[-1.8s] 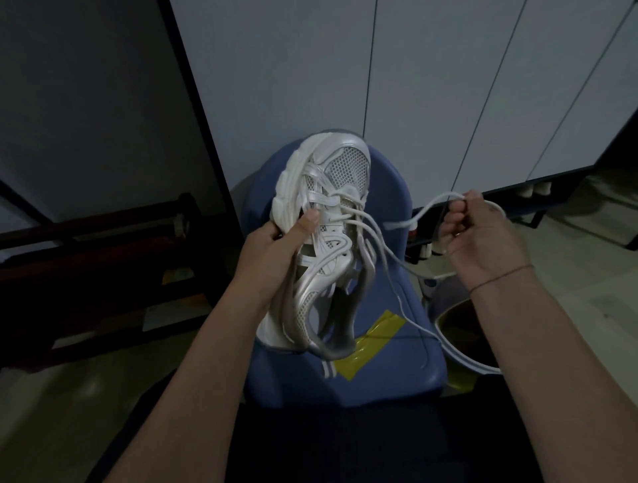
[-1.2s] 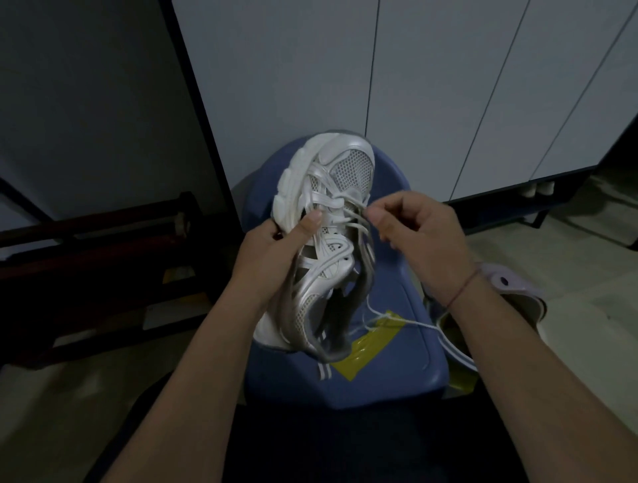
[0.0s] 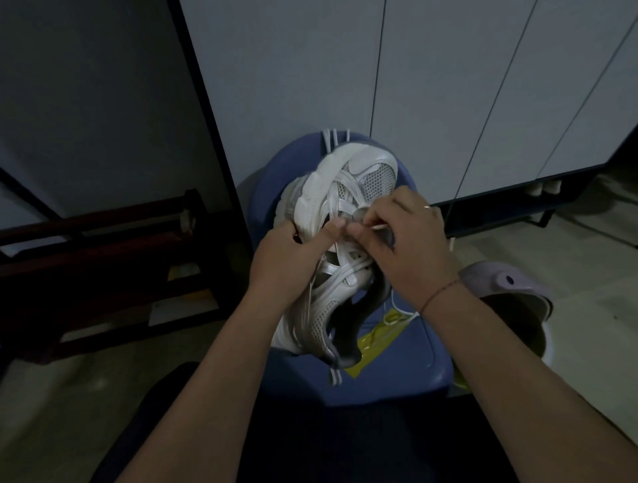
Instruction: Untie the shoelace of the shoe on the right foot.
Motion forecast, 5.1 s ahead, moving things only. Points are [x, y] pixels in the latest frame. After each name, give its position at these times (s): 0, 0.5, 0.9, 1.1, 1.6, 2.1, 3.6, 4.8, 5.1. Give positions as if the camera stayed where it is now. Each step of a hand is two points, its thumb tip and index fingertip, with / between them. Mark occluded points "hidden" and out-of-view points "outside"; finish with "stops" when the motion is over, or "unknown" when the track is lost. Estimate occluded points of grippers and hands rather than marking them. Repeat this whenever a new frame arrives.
white mesh sneaker: [334, 257] [332, 254] [327, 251] [320, 248] [322, 251] [330, 258] [330, 254] [330, 258] [325, 249]
white shoelace: [369, 225] [377, 229] [373, 221] [377, 215] [371, 217] [366, 225] [352, 217] [385, 199] [369, 231]
left hand: [343, 215]/[324, 240] [340, 217]/[322, 233] [332, 214]/[318, 229] [323, 210]/[310, 225] [327, 213]/[313, 232] [338, 216]/[319, 241] [335, 212]/[319, 232] [335, 213]/[307, 235] [329, 212]/[317, 231]
right hand: [349, 218]/[368, 225] [390, 201]/[394, 208] [389, 194]/[400, 215] [427, 191]/[435, 206] [394, 189]/[398, 207] [345, 221]/[363, 231] [348, 217]/[365, 226] [395, 181]/[395, 210] [387, 216]/[384, 225]

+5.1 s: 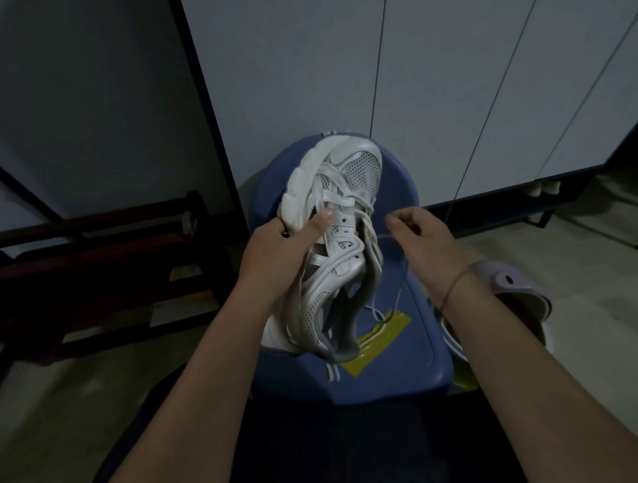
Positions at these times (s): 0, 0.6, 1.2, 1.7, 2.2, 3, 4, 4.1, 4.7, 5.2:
white mesh sneaker: [326, 249] [339, 260] [331, 254] [341, 260] stops
white shoelace: [370, 231] [376, 334] [377, 218] [369, 212] [367, 217] [368, 208] [385, 202] [381, 230] [386, 209] [432, 231]
left hand: [330, 212]/[318, 231] [349, 218]/[315, 242] [339, 213]/[319, 232] [350, 220]/[327, 241] [347, 219]/[323, 240] [354, 224]/[331, 242] [344, 219]/[321, 241] [348, 221]/[325, 239] [345, 219]/[320, 244] [347, 223]/[331, 243]
right hand: [387, 216]/[384, 225] [360, 211]/[376, 219] [405, 191]/[414, 206] [377, 199]/[387, 215] [375, 202]/[380, 214] [367, 209]/[379, 218] [420, 191]/[422, 200] [389, 196]/[393, 201] [406, 190]/[412, 194] [439, 177]/[440, 191]

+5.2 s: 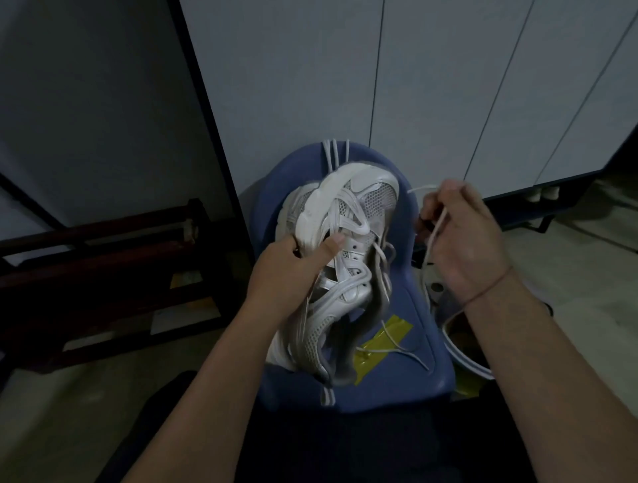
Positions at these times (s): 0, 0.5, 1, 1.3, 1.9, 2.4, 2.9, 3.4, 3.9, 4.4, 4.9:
white mesh sneaker: [338, 271] [328, 258] [318, 251] [325, 255] [316, 251] [323, 254] [325, 254] [322, 251] [343, 241] [397, 212] [394, 212]
white shoelace: [431, 239] [385, 224] [442, 221] [417, 250] [450, 217] [415, 227] [431, 240] [440, 223] [437, 299] [473, 270] [475, 262]
left hand: [347, 232]/[331, 251] [321, 223]/[325, 231] [309, 215]/[316, 230] [317, 220]/[323, 230] [308, 215]/[313, 228] [316, 218]/[322, 228] [317, 217]/[323, 228] [314, 216]/[322, 229] [335, 211]/[333, 208] [381, 189]/[385, 196] [380, 187]/[375, 195]
right hand: [437, 185]/[438, 199] [384, 207]/[384, 233] [465, 180]/[464, 202] [427, 189]/[427, 212] [472, 184]/[470, 195] [386, 209]/[392, 233] [420, 194]/[425, 217] [447, 186]/[419, 195] [402, 216]/[401, 238] [430, 206]/[421, 228] [432, 210]/[412, 224]

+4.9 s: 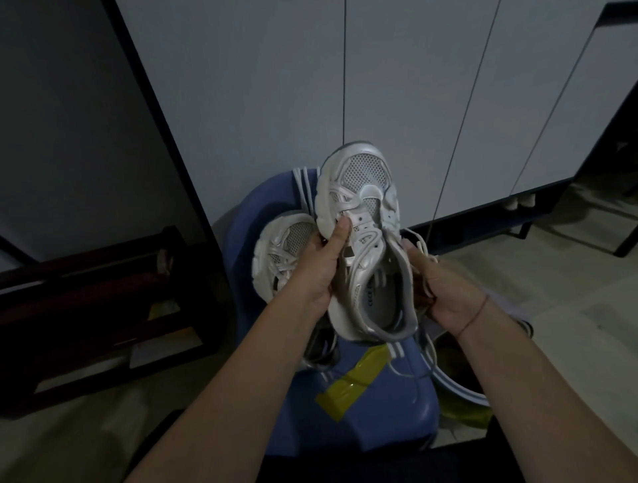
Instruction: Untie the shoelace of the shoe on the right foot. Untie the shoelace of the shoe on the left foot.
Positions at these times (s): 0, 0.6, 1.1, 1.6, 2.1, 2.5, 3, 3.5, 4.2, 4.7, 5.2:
white mesh sneaker: [365, 243] [363, 262] [360, 268] stops
white mesh sneaker: [281, 261] [281, 261] [281, 261] [281, 261] [285, 308] [257, 300] [234, 315] [239, 333] [235, 327] [241, 324] [240, 329]
white shoelace: [424, 334] [418, 323] [407, 353] [401, 384] [340, 428] stops
white shoelace: [289, 261] [289, 261] [289, 261] [289, 261] [289, 261] [289, 261] [296, 252] [308, 281] [316, 268] [317, 267] [314, 272]
left hand: [349, 219]/[348, 223] [346, 239]/[343, 242] [343, 245]/[345, 269] [267, 263]/[246, 271] [278, 265]/[291, 285] [240, 255]/[249, 264] [239, 254]/[233, 265] [233, 267]/[230, 274] [232, 259]/[230, 269] [235, 258]/[237, 269] [236, 258]/[239, 271]
right hand: [400, 243]/[385, 253] [387, 267]/[388, 275] [382, 275]/[388, 285] [407, 316]/[398, 314] [410, 324]/[406, 336] [351, 288]/[351, 290] [314, 281]/[318, 285] [332, 261]/[343, 297] [370, 247]/[373, 262] [363, 248]/[360, 268] [344, 268]/[329, 277]

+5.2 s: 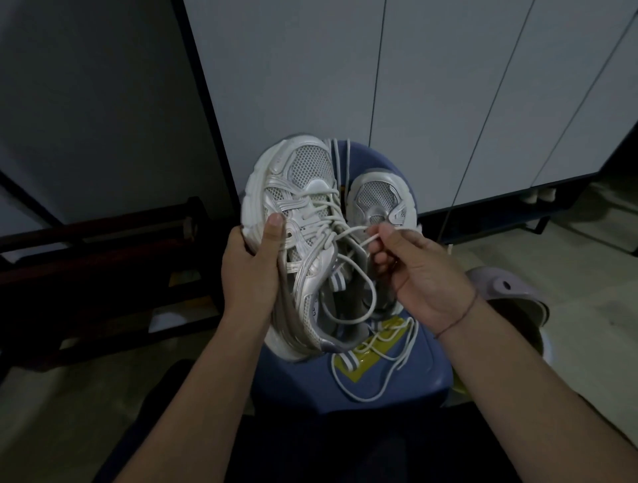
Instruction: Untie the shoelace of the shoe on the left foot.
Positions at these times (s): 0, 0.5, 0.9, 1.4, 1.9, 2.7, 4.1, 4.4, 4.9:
white mesh sneaker: [302, 247] [305, 251] [314, 265] [310, 264] [307, 254] [314, 254] stops
white shoelace: [344, 234] [341, 237] [344, 252] [333, 256] [338, 238] [341, 230] [350, 237] stops
left hand: [276, 209]/[275, 225] [281, 212]/[273, 232] [297, 217]/[287, 238] [291, 215]/[284, 239] [285, 211]/[279, 229] [299, 216]/[285, 239] [291, 212]/[279, 230] stops
right hand: [379, 224]/[366, 231] [365, 236]/[377, 254] [344, 267]/[355, 260] [334, 279]/[343, 267] [373, 225]/[377, 237] [349, 235]/[370, 259] [384, 219]/[372, 224] [389, 213]/[386, 224] [367, 227]/[358, 234]

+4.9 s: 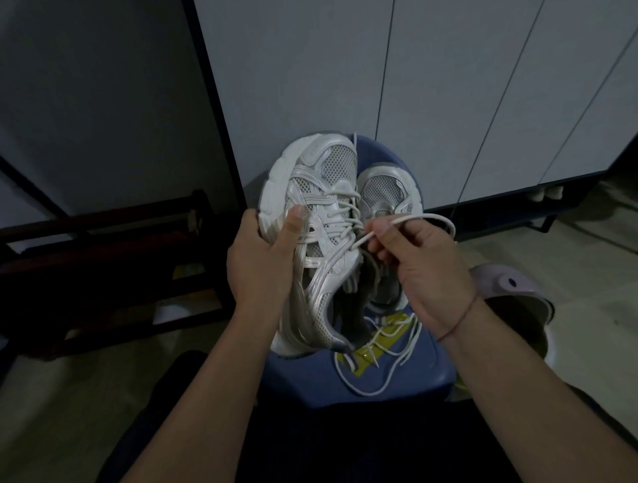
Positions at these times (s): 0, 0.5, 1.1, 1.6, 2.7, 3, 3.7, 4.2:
white mesh sneaker: [319, 244] [318, 239] [318, 228] [324, 233] [311, 234] stops
white shoelace: [361, 229] [355, 226] [352, 218] [355, 218] [349, 214] [354, 214] [361, 218] [359, 220]
left hand: [297, 204]/[286, 222] [298, 203]/[287, 220] [293, 202]/[282, 208] [304, 208]/[291, 217] [288, 203]/[281, 220] [290, 204]/[284, 222] stops
right hand: [374, 220]/[365, 227] [433, 198]/[435, 211] [380, 217]/[369, 224] [363, 231]/[368, 242] [381, 229]/[371, 227] [392, 212]/[387, 223] [436, 192]/[432, 204] [395, 211]/[384, 218]

